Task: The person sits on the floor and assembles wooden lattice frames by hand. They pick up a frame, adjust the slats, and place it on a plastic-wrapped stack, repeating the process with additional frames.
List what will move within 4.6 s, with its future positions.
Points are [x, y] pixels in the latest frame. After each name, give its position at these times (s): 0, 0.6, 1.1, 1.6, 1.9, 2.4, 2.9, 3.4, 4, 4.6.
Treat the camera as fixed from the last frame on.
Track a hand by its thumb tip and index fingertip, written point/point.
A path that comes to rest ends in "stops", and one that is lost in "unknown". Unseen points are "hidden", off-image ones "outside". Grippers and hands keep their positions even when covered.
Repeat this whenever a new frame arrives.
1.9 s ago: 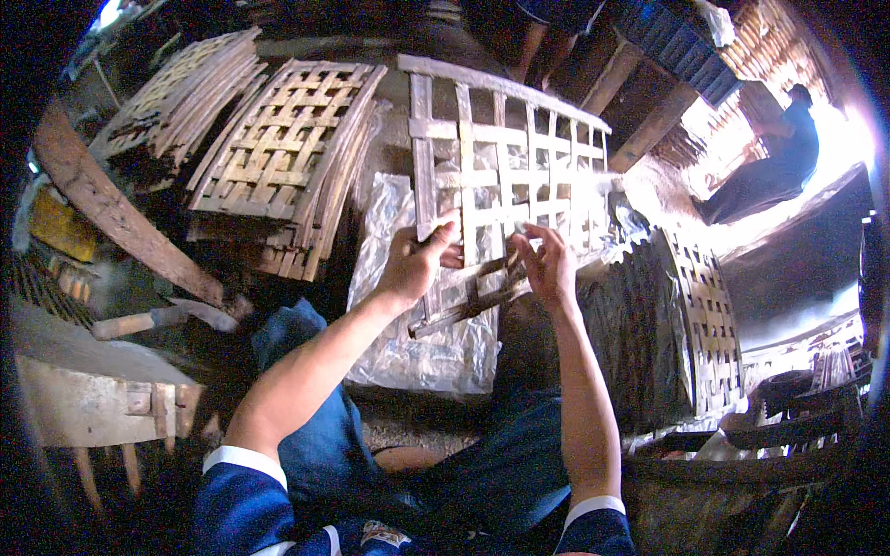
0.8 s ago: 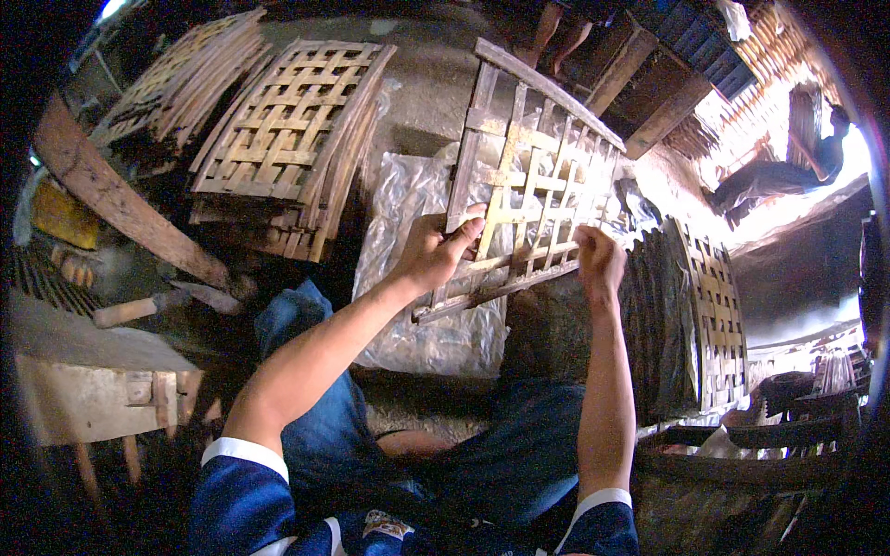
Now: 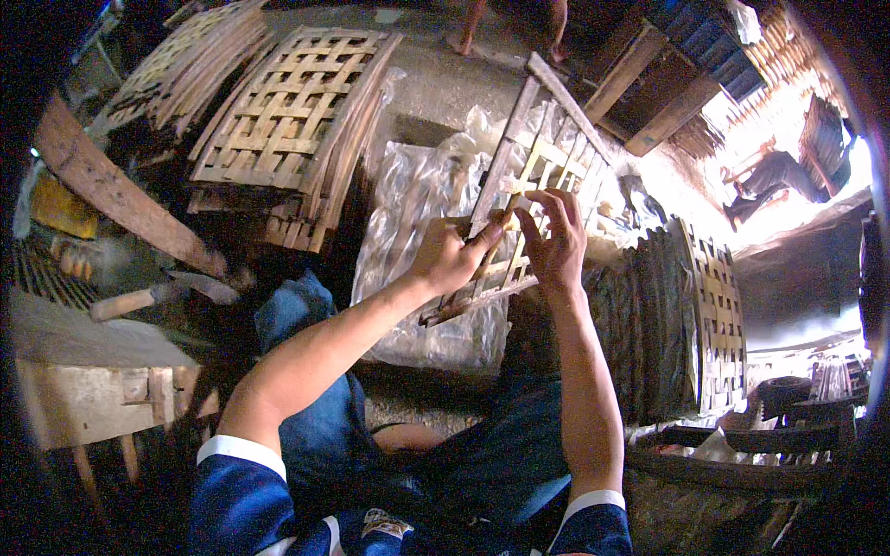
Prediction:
woven bamboo lattice frame: [535, 188] [538, 196] [547, 199] [552, 209] [546, 209] [544, 214] [549, 215] [545, 214] [539, 223] [539, 222]
left hand: [502, 228]/[493, 239] [504, 240]/[498, 242] [506, 243]/[504, 243] [506, 256]/[501, 261] [505, 255]/[504, 257] [507, 252]/[500, 260] [506, 254]/[493, 265] [510, 255]/[507, 255] [505, 259]/[495, 262] [497, 238]/[499, 243]
right hand: [523, 214]/[533, 196] [526, 223]/[532, 209] [529, 229]/[536, 213] [541, 233]/[544, 222] [539, 229]/[538, 216] [542, 233]/[552, 217] [541, 235]/[544, 222] [546, 236]/[545, 229] [546, 242]/[543, 228] [587, 232]/[593, 226]

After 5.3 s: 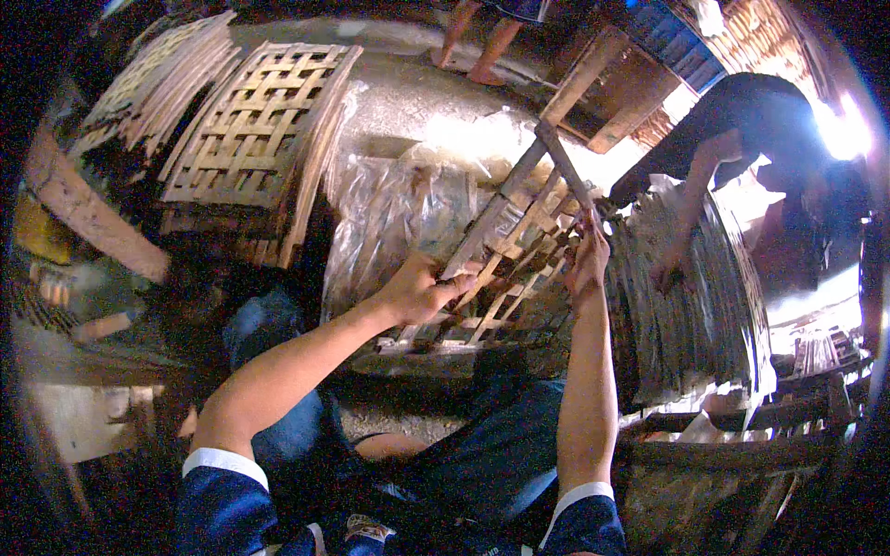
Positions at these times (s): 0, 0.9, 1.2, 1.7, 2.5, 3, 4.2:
woven bamboo lattice frame: [517, 250] [521, 249] [487, 239] [500, 235] [490, 219] [496, 232] [489, 268]
left hand: [473, 281]/[475, 271] [467, 277]/[472, 268] [404, 248]/[412, 235] [345, 213]/[355, 215] [331, 186]/[337, 192] [342, 190]/[344, 191] [390, 209]/[387, 213]
right hand: [589, 215]/[578, 213] [603, 221]/[599, 216] [621, 257]/[626, 259] [625, 256]/[611, 272] [622, 258]/[623, 256] [598, 260]/[619, 245] [631, 267]/[634, 271]

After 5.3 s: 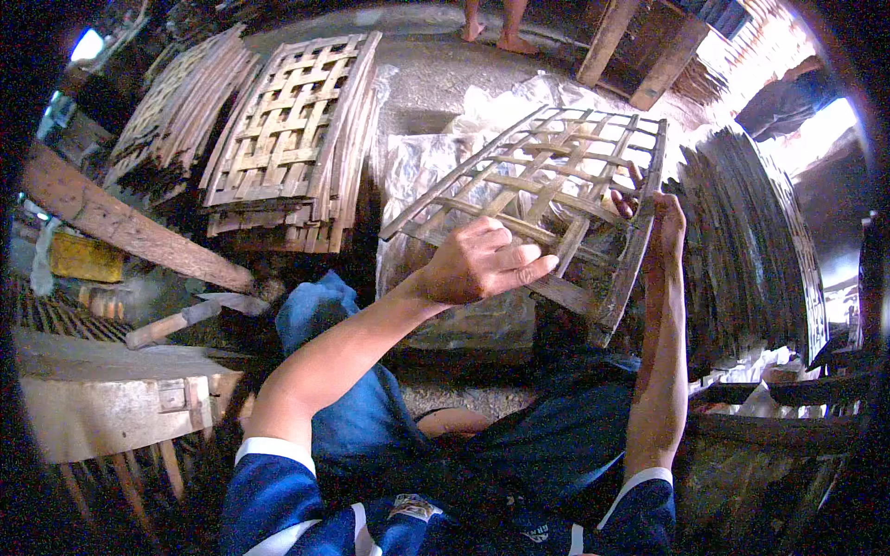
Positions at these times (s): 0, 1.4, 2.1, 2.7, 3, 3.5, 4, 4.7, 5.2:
woven bamboo lattice frame: [556, 195] [448, 131] [401, 134] [406, 126] [468, 183] [492, 192] [454, 228] [430, 238] [441, 235]
left hand: [522, 270]/[555, 261] [353, 166]/[378, 159] [290, 147]/[317, 124] [314, 169]/[337, 154] [404, 215]/[414, 201] [329, 229]/[330, 232] [375, 242]/[365, 239] [392, 268]/[375, 244] [456, 342]/[457, 288]
right hand: [662, 186]/[647, 181] [574, 164]/[555, 165] [493, 287]/[497, 282] [593, 236]/[576, 235] [569, 203]/[547, 209] [594, 211]/[584, 208] [527, 241]/[534, 234] [518, 248]/[532, 236] [535, 308]/[543, 308]

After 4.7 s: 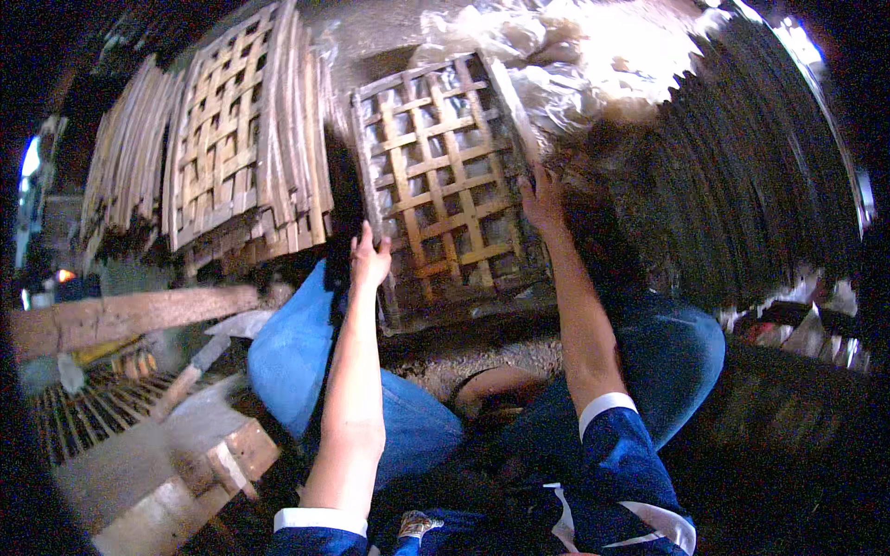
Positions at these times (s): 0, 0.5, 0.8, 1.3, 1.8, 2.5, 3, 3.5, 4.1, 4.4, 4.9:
woven bamboo lattice frame: [442, 181] [460, 173] stops
translucent plastic sheet: [563, 101] [563, 101] [563, 101] [568, 79] [710, 91] [778, 374] [808, 345] [847, 343] [812, 290] [788, 238] [789, 240]
left hand: [404, 228]/[379, 205] [492, 301]/[483, 237] [491, 307]/[494, 240] [481, 304]/[488, 255] [482, 294]/[488, 236] [602, 225]/[587, 199] [646, 227]/[647, 221] [767, 79]/[776, 54] [724, 101]/[773, 131] [631, 19]/[642, 10] [640, 0]/outside
right hand: [547, 176]/[561, 159] [577, 237]/[586, 234] [599, 199]/[606, 194] [574, 149]/[584, 141] [725, 69]/[730, 63] [760, 158]/[771, 148] [801, 177]/[799, 160] [727, 245]/[717, 245] [749, 177]/[759, 152] [775, 184]/[780, 184] [786, 190]/[791, 192]

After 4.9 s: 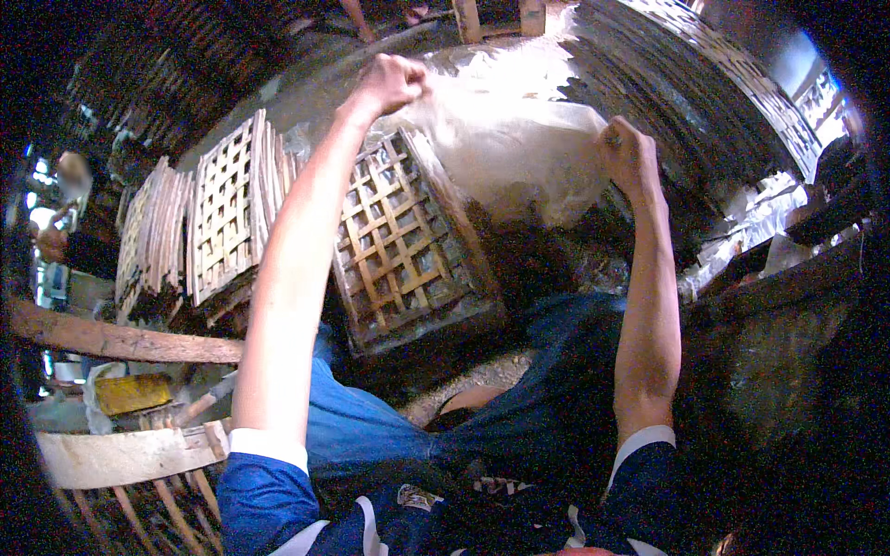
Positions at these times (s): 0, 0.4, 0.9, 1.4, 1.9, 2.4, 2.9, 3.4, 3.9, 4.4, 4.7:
translucent plastic sheet: [515, 150] [510, 138] [504, 139] [424, 150] [410, 173] [477, 185] [454, 136] [495, 135] [478, 105] [356, 52] [302, 67]
left hand: [421, 68]/[424, 61] [414, 54]/[403, 54] [410, 37]/[394, 37] [395, 52]/[384, 44] [416, 70]/[405, 67] [442, 102]/[439, 31] [412, 55]/[404, 55] [390, 81]/[386, 76] [346, 41]/[350, 49] [176, 49]/[197, 38] [128, 114]/[145, 106]
right hand: [608, 123]/[618, 122] [603, 126]/[611, 111] [555, 133]/[523, 135] [467, 167]/[481, 149] [440, 133]/[443, 123] [482, 112]/[480, 103] [527, 159]/[528, 140] [599, 110]/[595, 99] [595, 79]/[587, 73] outside outside

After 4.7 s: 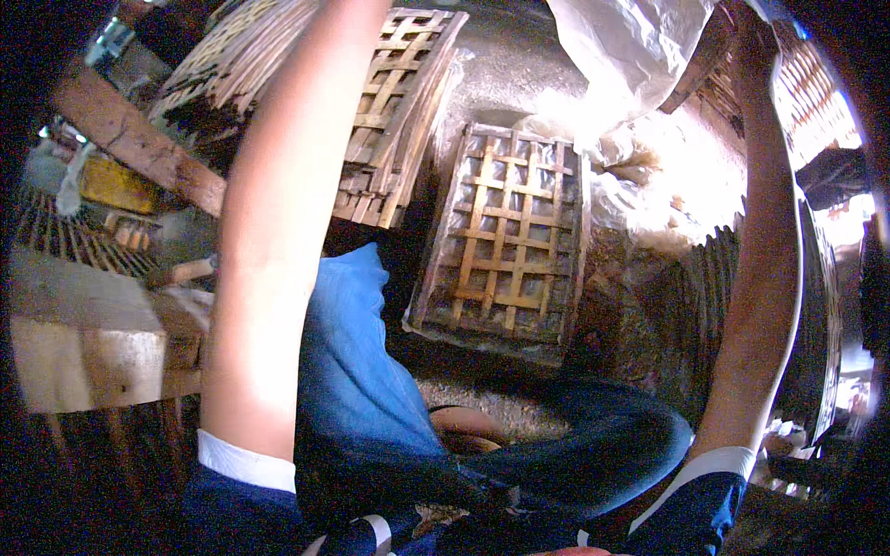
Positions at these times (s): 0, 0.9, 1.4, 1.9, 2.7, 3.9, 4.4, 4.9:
translucent plastic sheet: [626, 49] [488, 227] [489, 248] [488, 248] [501, 243] stops
left hand: outside [429, 317]/[421, 298] [425, 212]/[393, 208] [427, 213]/[415, 203] [431, 217]/[424, 198] [433, 215]/[427, 198] [434, 215]/[429, 194] [478, 281]/[470, 251]
right hand: [739, 16]/[743, 4] [567, 313]/[563, 303] [563, 322]/[568, 332] [558, 230]/[565, 230] [578, 236]/[579, 240] [585, 234]/[588, 235] [577, 226]/[594, 213] [509, 268]/[515, 241]

